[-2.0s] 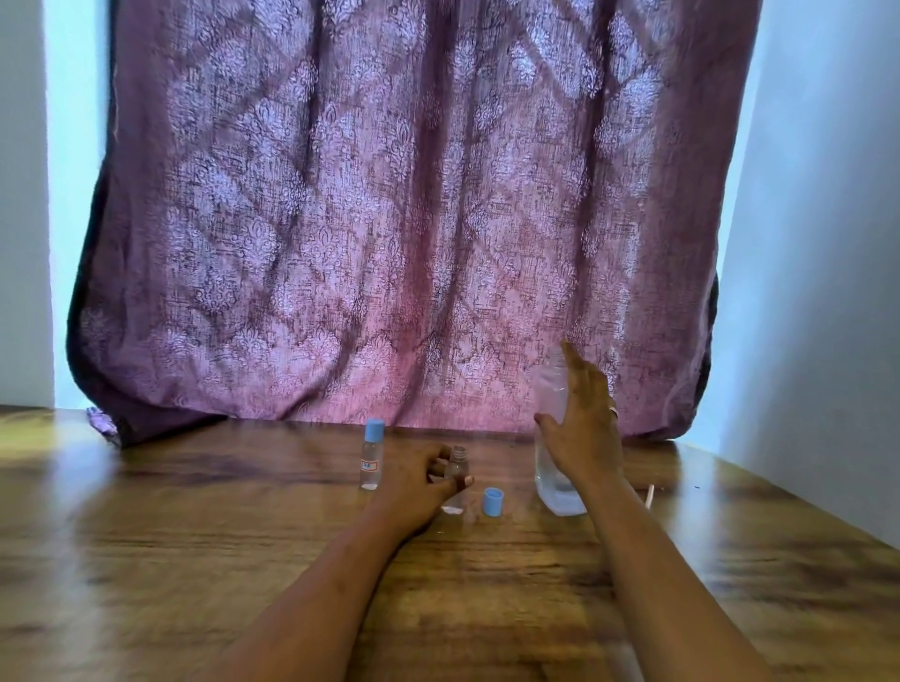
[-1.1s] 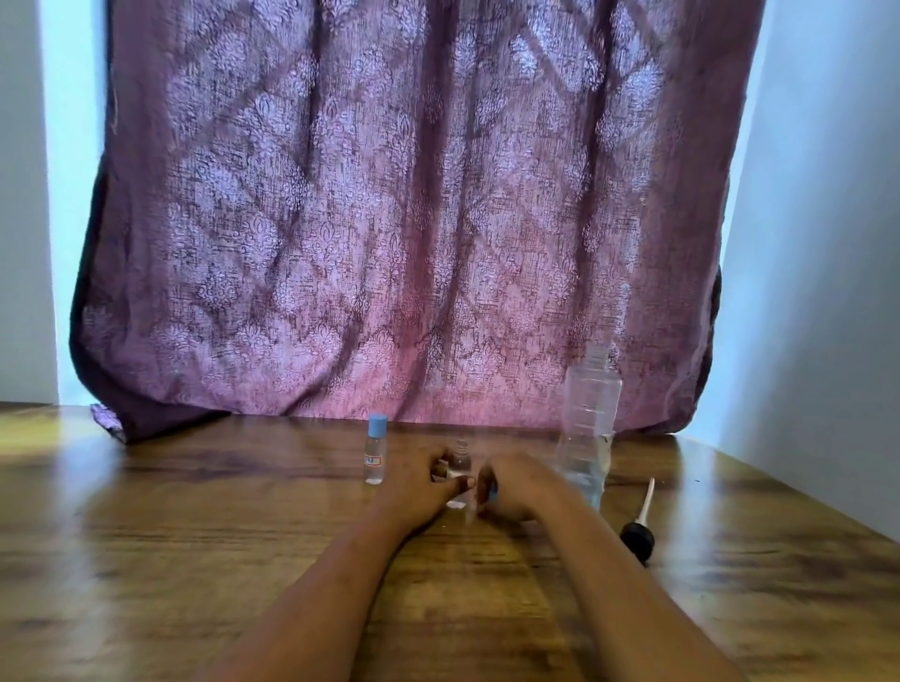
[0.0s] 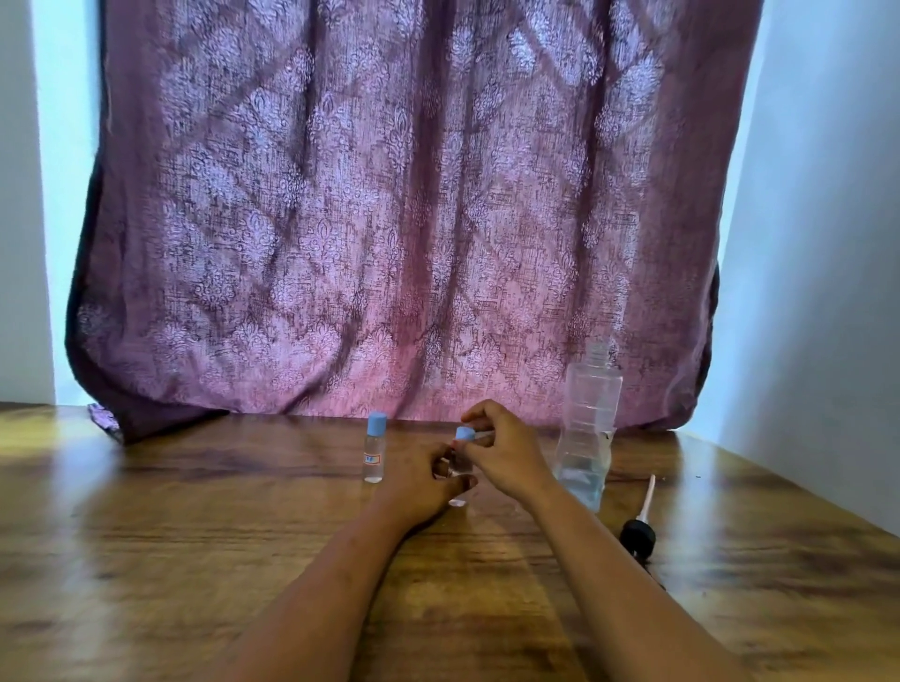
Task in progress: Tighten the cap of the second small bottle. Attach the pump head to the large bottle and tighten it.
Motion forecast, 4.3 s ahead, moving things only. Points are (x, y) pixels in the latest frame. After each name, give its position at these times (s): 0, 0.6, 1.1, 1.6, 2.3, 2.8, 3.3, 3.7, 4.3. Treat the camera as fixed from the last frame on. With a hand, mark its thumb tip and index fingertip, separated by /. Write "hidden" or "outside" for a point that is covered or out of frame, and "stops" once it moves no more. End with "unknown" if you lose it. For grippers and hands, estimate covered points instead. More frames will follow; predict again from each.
small clear bottle: (460, 474) (458, 475) (457, 475) (458, 474) (466, 447) (438, 446) stops
small blue cap: (465, 436) (460, 441) (459, 442) (465, 439) (476, 415) (442, 417) stops
black pump head with tube: (637, 537) (637, 537) (637, 537) (637, 537) (637, 537) (637, 537) (637, 537) (637, 537) (760, 313)
left hand: (474, 476)/(468, 453) (475, 479)/(466, 465) (474, 480)/(465, 466) (472, 479)/(467, 463) (390, 430)/(356, 397) (368, 449)/(350, 424) (376, 451)/(344, 401) (452, 464)/(438, 407) (644, 422)/(566, 364)
right hand: (453, 438)/(463, 423) (457, 423)/(440, 417) (465, 431)/(446, 415) (459, 441)/(450, 432) (457, 436)/(470, 410) (431, 439)/(441, 407) (481, 437)/(479, 418) (663, 531)/(637, 517) (729, 329)/(746, 293)

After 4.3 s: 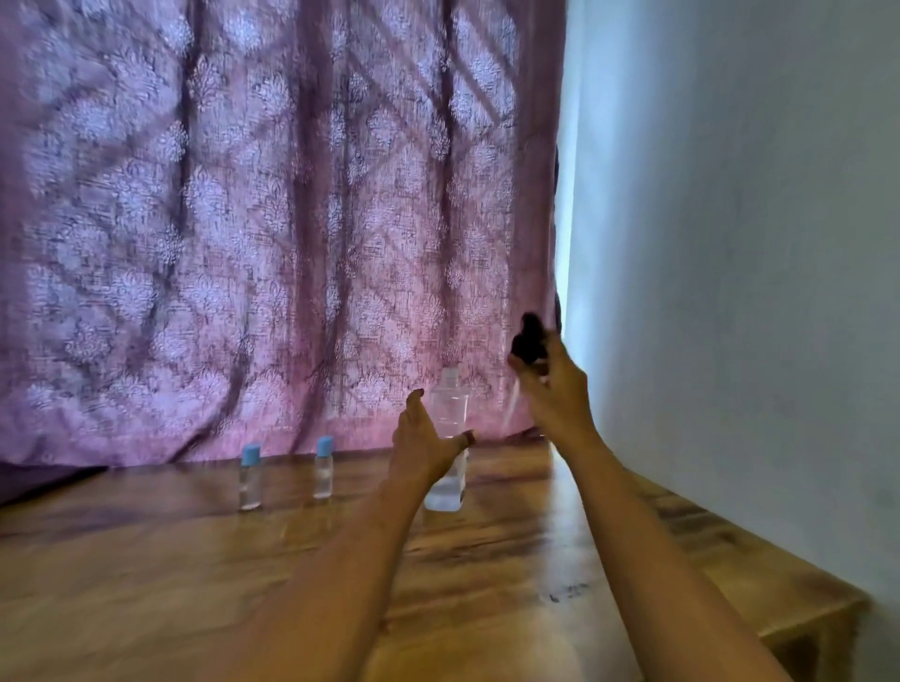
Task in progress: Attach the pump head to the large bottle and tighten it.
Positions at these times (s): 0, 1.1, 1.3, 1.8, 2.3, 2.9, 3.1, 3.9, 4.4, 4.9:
large clear plastic bottle: (447, 440) (381, 468) stops
black pump head with tube: (529, 343) (430, 253) (392, 322) (395, 377) stops
left hand: (477, 431)/(421, 390) (386, 454)/(366, 409) (394, 464)/(367, 408) (392, 454)/(360, 408) (388, 453)/(355, 411) stops
right hand: (509, 356)/(523, 329) (407, 261)/(423, 242) (366, 334)/(382, 317) (353, 395)/(376, 365) (361, 395)/(388, 356) (366, 395)/(398, 349) (367, 394)/(404, 360) (366, 394)/(390, 362) (375, 382)/(384, 367) (380, 377)/(388, 367)

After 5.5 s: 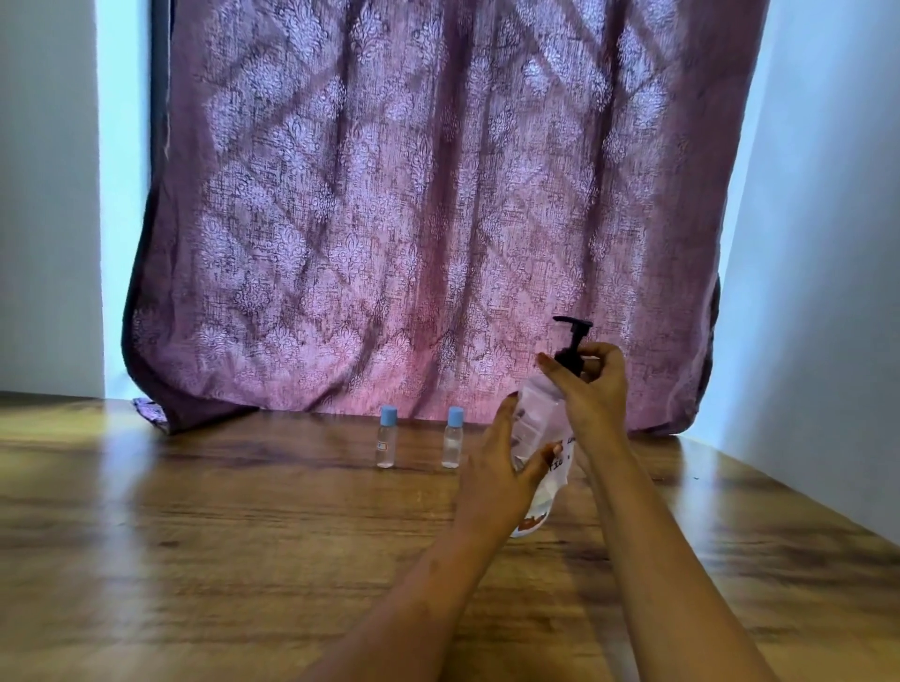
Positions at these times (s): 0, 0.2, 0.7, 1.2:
left hand: (561, 444)/(515, 389) (553, 440)/(508, 387) (559, 445)/(512, 389) (544, 495)/(542, 451)
right hand: (539, 356)/(574, 345) (542, 352)/(551, 338) (542, 354)/(563, 348) (514, 431)/(587, 374)

